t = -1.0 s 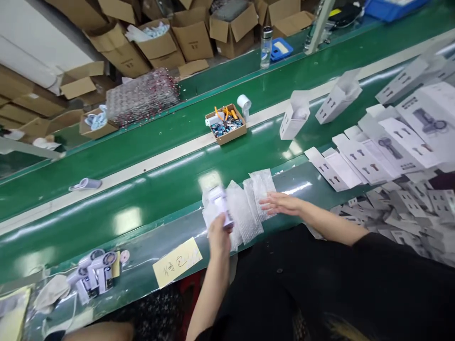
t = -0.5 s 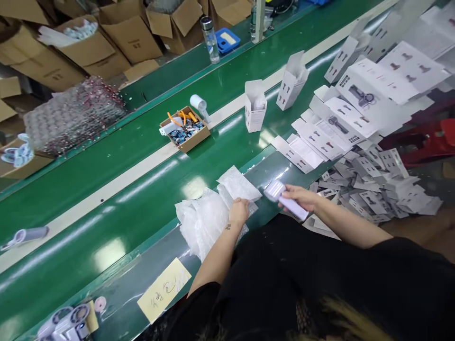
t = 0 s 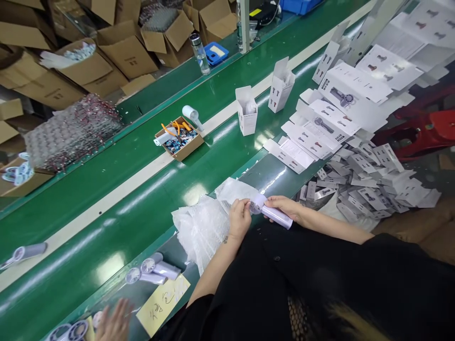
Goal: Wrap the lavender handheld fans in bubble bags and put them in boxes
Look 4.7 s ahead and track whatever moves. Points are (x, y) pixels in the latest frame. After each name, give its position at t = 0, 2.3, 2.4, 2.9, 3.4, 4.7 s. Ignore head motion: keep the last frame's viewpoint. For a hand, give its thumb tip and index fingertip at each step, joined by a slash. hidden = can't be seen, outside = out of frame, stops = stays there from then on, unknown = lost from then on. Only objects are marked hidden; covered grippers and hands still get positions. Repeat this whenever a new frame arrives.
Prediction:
lavender handheld fan: (271, 210) (236, 181) (236, 189) (245, 193) hidden hidden
lavender handheld fan: (161, 268) (161, 268) (161, 268) (161, 268) (161, 268) (292, 197)
clear bubble bag: (237, 193) (233, 182) (233, 189) (243, 192) hidden hidden
small white product box: hidden (252, 199) (251, 202) (246, 194) (230, 139) (242, 119)
left hand: (251, 205)/(250, 201) (220, 182)/(216, 186) (221, 189)/(215, 194) (258, 210)/(257, 194) (190, 221)/(191, 221) (256, 200)/(259, 201)
right hand: (264, 203)/(265, 203) (260, 190)/(254, 184) (259, 199)/(251, 186) (257, 208)/(250, 191) (243, 145)/(234, 130) (290, 198)/(283, 188)

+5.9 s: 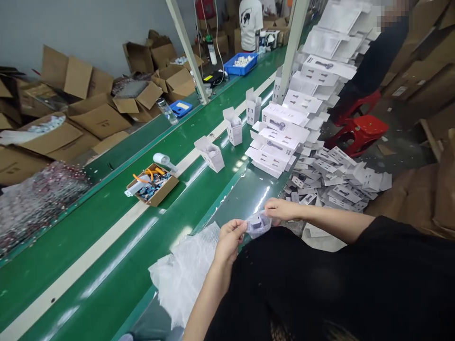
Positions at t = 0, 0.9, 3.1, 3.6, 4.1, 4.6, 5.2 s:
lavender handheld fan: (257, 224) (207, 225) (209, 222) hidden hidden hidden hidden
lavender handheld fan: outside outside outside outside outside (196, 288) (257, 228)
clear bubble bag: (257, 224) (207, 221) (210, 219) hidden hidden hidden hidden
small white product box: hidden (255, 126) hidden (221, 202) (215, 162) (218, 151) (218, 151)
left hand: (247, 223)/(244, 227) (196, 224)/(192, 226) (212, 222)/(210, 223) (236, 216)/(230, 207) outside unknown
right hand: (261, 216)/(268, 217) (281, 129)/(277, 130) unknown

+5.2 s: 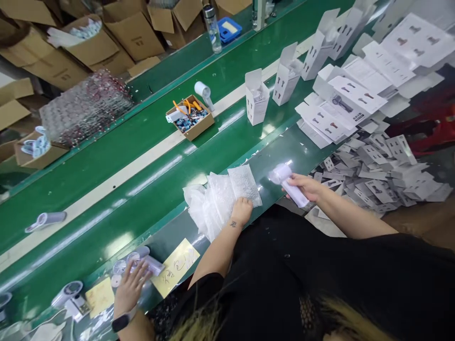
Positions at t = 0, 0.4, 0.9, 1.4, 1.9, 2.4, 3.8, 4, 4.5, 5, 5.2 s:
lavender handheld fan: (289, 186) (290, 192) (293, 177) (295, 171) (293, 174) (311, 130) (249, 173) (269, 170) (272, 139) (276, 147) hidden
clear bubble bag: (245, 186) (255, 177) (261, 168) (269, 158) (272, 164) (281, 152) (231, 175) (244, 175) (250, 155) (263, 159) hidden
small white product box: hidden hidden hidden hidden hidden hidden (283, 161) (275, 158) (261, 158) (265, 167) (255, 125)
left hand: (250, 206)/(252, 206) (259, 184)/(257, 187) (267, 177)/(267, 177) (272, 169)/(266, 167) (276, 176)/(276, 179) (289, 164)/(276, 142) (229, 170)/(221, 164) (241, 164)/(235, 161) (262, 152)/(252, 152) (281, 173)/(274, 158) (232, 175)/(233, 173)
right hand: (287, 184)/(283, 178) (280, 195)/(274, 189) (282, 181)/(279, 178) (282, 172)/(283, 171) (281, 174)/(283, 175) (301, 142)/(300, 147) (305, 165)/(291, 153) (302, 164)/(285, 160) (271, 170)/(269, 159) (277, 174)/(274, 159) (269, 127)/(264, 108)

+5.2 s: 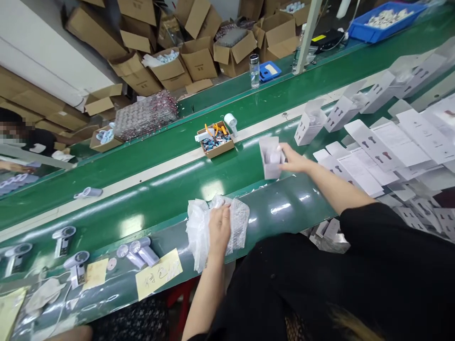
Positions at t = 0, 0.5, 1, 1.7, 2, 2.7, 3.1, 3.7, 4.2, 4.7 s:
lavender handheld fan: (132, 256) (122, 260) (148, 243) (257, 248) (267, 241) (269, 236) (287, 228) (269, 206) (249, 195) (263, 218)
clear bubble bag: (240, 223) (240, 223) (240, 223) (242, 210) (252, 206) (252, 200) (276, 221) (258, 208) (240, 193) (256, 206)
small white product box: (271, 157) (281, 143) (289, 130) stops
small white product box: hidden hidden hidden hidden hidden hidden hidden (329, 172) (274, 197) (263, 210)
left hand: (227, 211)/(230, 207) (145, 259)/(144, 264) (167, 238)/(175, 236) (244, 219)/(247, 221) (246, 220)/(248, 222) (257, 227)/(260, 225) (260, 219)/(260, 214) (256, 201)/(251, 200) (232, 190)/(230, 189) (251, 210)/(249, 207)

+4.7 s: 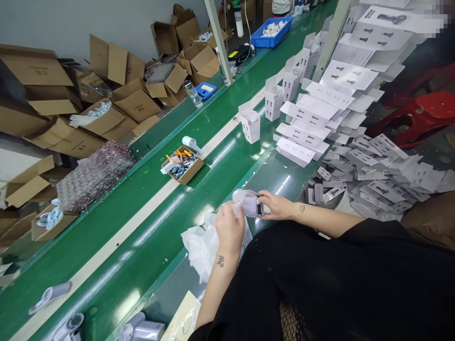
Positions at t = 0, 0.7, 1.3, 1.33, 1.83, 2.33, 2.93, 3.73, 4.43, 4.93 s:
lavender handheld fan: (245, 203) (258, 193) hidden hidden hidden hidden hidden hidden hidden hidden
lavender handheld fan: (142, 331) (142, 331) (142, 331) (142, 331) (142, 331) (137, 334) (240, 203) (267, 222) (271, 213) (266, 195)
clear bubble bag: (243, 202) (261, 189) hidden hidden hidden hidden hidden hidden hidden hidden
clear bubble bag: hidden hidden (238, 232) (238, 232) (238, 232) (238, 232) (238, 230) (240, 205) (241, 194) (265, 196)
small white product box: (255, 206) (263, 204) (274, 205) (274, 205) (242, 144) (251, 126) stops
left hand: (238, 206)/(236, 204) (263, 198)/(261, 191) (269, 198)/(268, 194) (269, 198)/(268, 194) (201, 237)/(204, 238) (151, 325)/(143, 339) (244, 254)/(244, 249) (243, 216)/(245, 216) (260, 214)/(264, 213) (254, 201)/(255, 204)
right hand: (262, 220)/(257, 204) (271, 206)/(261, 191) (279, 201)/(268, 190) (279, 202)/(268, 192) (238, 144)/(236, 132) (236, 185)/(237, 186) (233, 203)/(233, 200) (261, 220)/(260, 216) (261, 205)/(262, 200) (271, 187)/(275, 189)

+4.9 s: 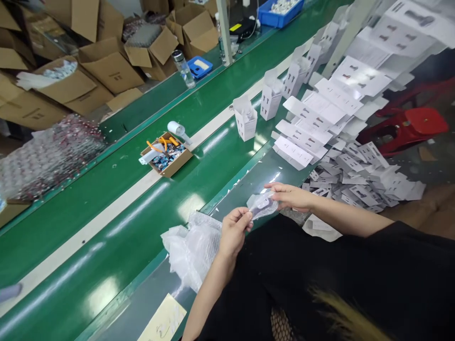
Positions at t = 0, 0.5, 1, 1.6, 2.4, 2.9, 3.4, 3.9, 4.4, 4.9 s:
lavender handheld fan: (262, 204) (244, 198) (229, 185) (226, 212) (241, 203) hidden hidden hidden hidden hidden
clear bubble bag: (260, 205) (240, 202) (224, 189) (221, 206) (236, 201) hidden hidden hidden hidden hidden
small white product box: hidden (296, 147) (250, 176) (246, 202) (245, 202) (237, 160) (230, 127) stops
pile of bubble bags: (192, 248) (192, 248) (192, 248) (192, 248) (192, 248) (196, 248) (200, 259) (203, 245) (209, 236) (209, 236)
left hand: (250, 212)/(249, 214) (245, 201)/(238, 197) (213, 196)/(205, 192) (214, 209)/(210, 217) (254, 215)/(246, 201) (225, 213)/(224, 204) (229, 245)/(217, 237) (217, 255)/(210, 248) (196, 260)/(193, 254) (175, 249)/(175, 248)
right hand: (269, 197)/(273, 198) (266, 159)/(265, 149) (259, 188)/(250, 170) (250, 216)/(245, 200) (252, 214)/(246, 195) unknown

